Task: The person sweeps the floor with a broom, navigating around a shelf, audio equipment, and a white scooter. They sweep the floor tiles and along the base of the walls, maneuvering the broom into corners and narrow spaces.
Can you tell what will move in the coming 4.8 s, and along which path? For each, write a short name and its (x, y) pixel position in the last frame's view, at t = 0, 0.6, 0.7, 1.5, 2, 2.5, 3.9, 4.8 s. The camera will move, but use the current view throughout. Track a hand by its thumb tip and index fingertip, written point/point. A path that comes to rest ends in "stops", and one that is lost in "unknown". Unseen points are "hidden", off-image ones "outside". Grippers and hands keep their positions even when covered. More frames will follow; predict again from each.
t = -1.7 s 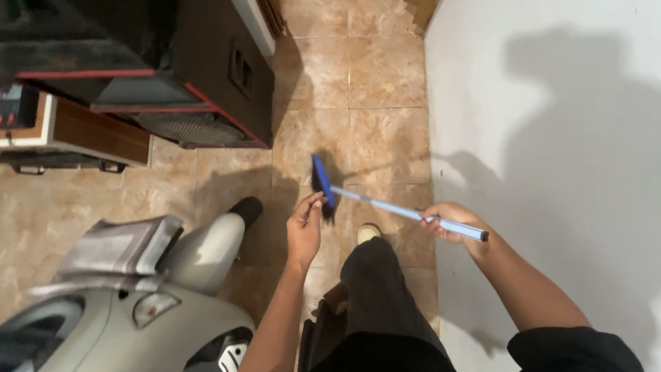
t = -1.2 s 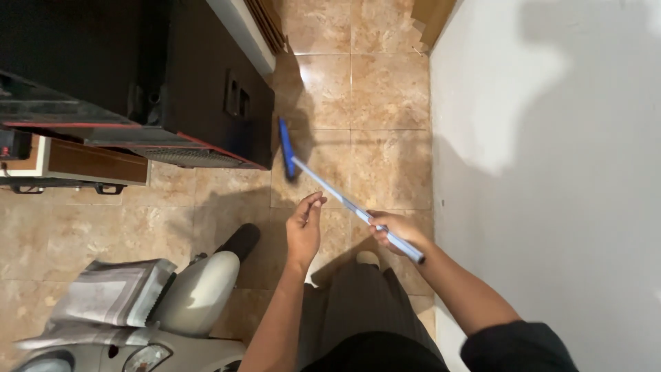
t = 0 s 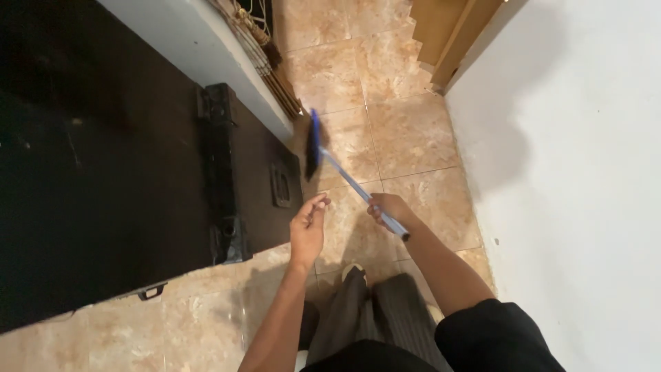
blue broom with black bristles: (351, 183) (376, 211) (386, 224) (497, 347) (427, 192) (429, 203) (416, 129) (411, 48)
left hand: (321, 205)/(325, 196) (360, 196)/(364, 187) (372, 207)/(376, 199) (446, 250)/(452, 245) (365, 169)/(372, 164) (361, 146)/(368, 144) (349, 79)/(352, 76) (363, 16)/(367, 13)
right hand: (370, 200)/(366, 197) (396, 225)/(398, 226) (404, 244)/(399, 241) (499, 343)/(502, 348) (399, 185)/(404, 185) (434, 225)/(431, 223) (395, 131)/(398, 130) (412, 53)/(414, 57)

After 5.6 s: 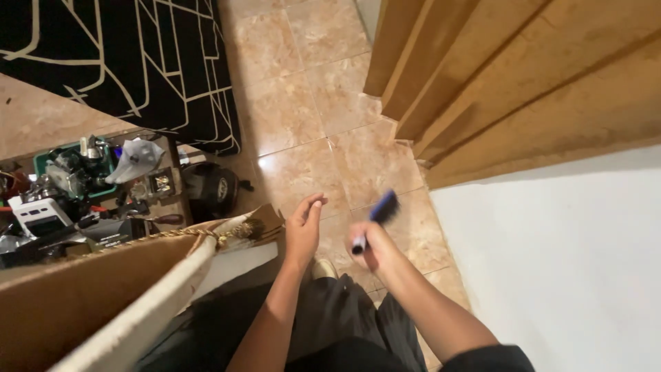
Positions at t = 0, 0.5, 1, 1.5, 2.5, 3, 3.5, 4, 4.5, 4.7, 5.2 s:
blue broom with black bristles: (373, 222) (385, 187) (356, 145) (346, 180) (393, 148) (318, 92) (288, 31) (321, 53) (287, 10) (314, 22) outside
left hand: (317, 204)/(323, 196) (297, 173)/(302, 165) (308, 149)/(311, 142) (314, 140)/(316, 136) (332, 90)/(334, 87) (294, 20)/(300, 19) outside outside outside outside outside
right hand: (352, 229)/(360, 229) (402, 207)/(396, 208) (358, 144)/(358, 152) (378, 176)/(374, 182) (420, 140)/(415, 145) (339, 111)/(331, 104) (297, 42)/(295, 43) (326, 54)/(326, 54) (298, 20)/(296, 24) (325, 29)/(324, 33) outside

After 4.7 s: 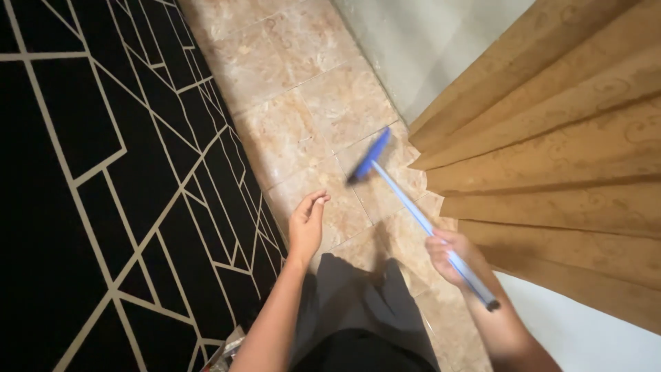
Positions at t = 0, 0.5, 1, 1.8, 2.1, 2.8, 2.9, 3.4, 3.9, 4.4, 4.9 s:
blue broom with black bristles: (418, 217) (375, 183) (428, 157) (410, 136) (362, 143) (364, 190) (364, 184) (362, 114) (337, 156) (280, 103) (292, 111)
left hand: (320, 201)/(325, 192) (322, 181)/(324, 175) (343, 150)/(344, 144) (332, 153)/(333, 147) (321, 154)/(321, 147) (313, 145)/(313, 139) (315, 143)/(315, 137) (318, 139)/(318, 134) (278, 130)/(279, 124) (233, 108)/(237, 103) (226, 107)/(229, 102)
right hand: (438, 230)/(435, 233) (367, 182)/(372, 184) (433, 173)/(437, 172) (413, 145)/(408, 143) (363, 150)/(370, 150) (393, 188)/(389, 194) (401, 183)/(399, 185) (386, 129)/(378, 126) (367, 164)/(354, 162) (304, 121)/(296, 116) (319, 117)/(312, 114)

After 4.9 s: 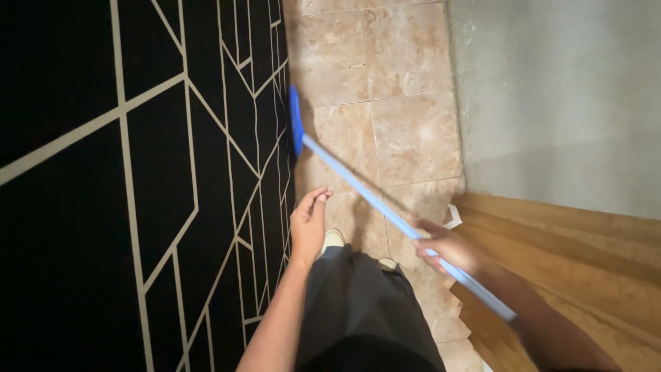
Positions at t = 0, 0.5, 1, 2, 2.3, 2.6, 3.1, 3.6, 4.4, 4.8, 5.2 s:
blue broom with black bristles: (387, 212) (409, 168) (413, 213) (457, 172) (430, 98) (491, 105) (457, 74) (485, 66) outside outside outside
left hand: (323, 198)/(327, 189) (329, 192)/(334, 183) (331, 180)/(337, 171) (377, 137)/(382, 130) (397, 115)/(400, 108) (416, 94)/(418, 87) (429, 73)/(430, 69) outside outside outside outside
right hand: (417, 241)/(406, 222) (420, 202)/(421, 186) (424, 213)/(428, 215) (464, 165)/(462, 169) (429, 103)/(435, 106) (499, 125)/(499, 128) (451, 84)/(453, 87) (483, 68)/(493, 72) outside outside outside

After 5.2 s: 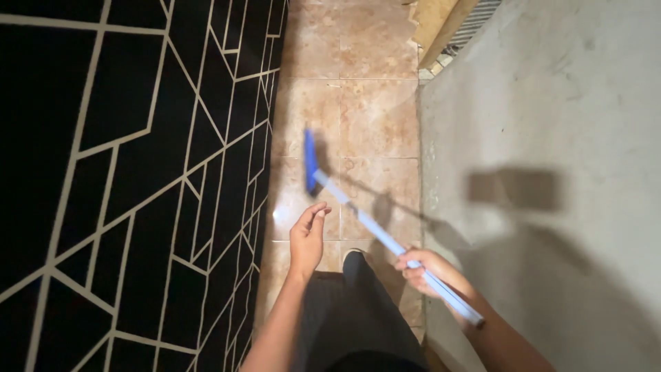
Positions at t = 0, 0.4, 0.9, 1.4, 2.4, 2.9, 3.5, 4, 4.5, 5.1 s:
blue broom with black bristles: (380, 234) (367, 234) (372, 178) (364, 147) (375, 95) (364, 67) (431, 47) outside outside outside
left hand: (321, 215)/(326, 205) (324, 212)/(327, 202) (326, 200)/(329, 193) (311, 170)/(316, 161) (293, 55)/(300, 52) (313, 38)/(318, 36) outside outside outside outside
right hand: (403, 255)/(401, 249) (403, 232)/(401, 235) (385, 202)/(381, 195) (385, 152)/(377, 152) (384, 109)/(383, 110) (362, 68)/(365, 72) (425, 47)/(432, 50) outside outside outside

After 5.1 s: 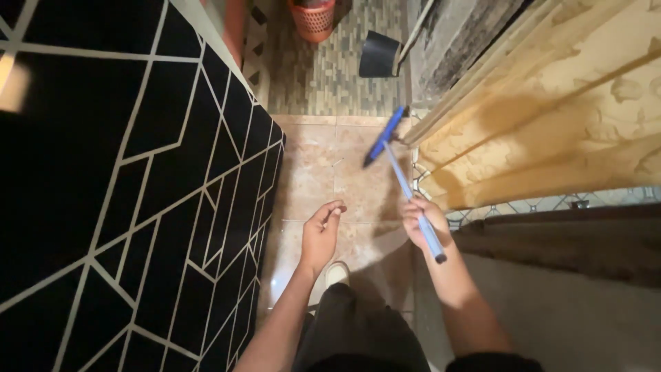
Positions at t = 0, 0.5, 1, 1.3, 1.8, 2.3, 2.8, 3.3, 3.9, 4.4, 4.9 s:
blue broom with black bristles: (408, 192) (393, 165) (378, 191) (401, 148) (384, 163) (387, 132) (360, 149) (316, 120) (340, 137) (367, 162) (343, 237)
left hand: (338, 211)/(342, 204) (330, 197)/(333, 190) (336, 181)/(337, 174) (336, 181)/(337, 175) (344, 175)/(345, 169) (338, 174)/(339, 167) (330, 164)/(330, 158) (291, 150)/(292, 144) (300, 165)/(300, 160) (303, 197)/(302, 189) (274, 303)/(272, 290)
right hand: (413, 198)/(414, 199) (394, 173)/(398, 173) (405, 180)/(404, 183) (417, 145)/(415, 148) (406, 163)/(399, 161) (399, 150)/(397, 148) (374, 158)/(374, 160) (327, 127)/(328, 129) (354, 146)/(351, 145) (381, 176)/(381, 173) (367, 244)/(359, 239)

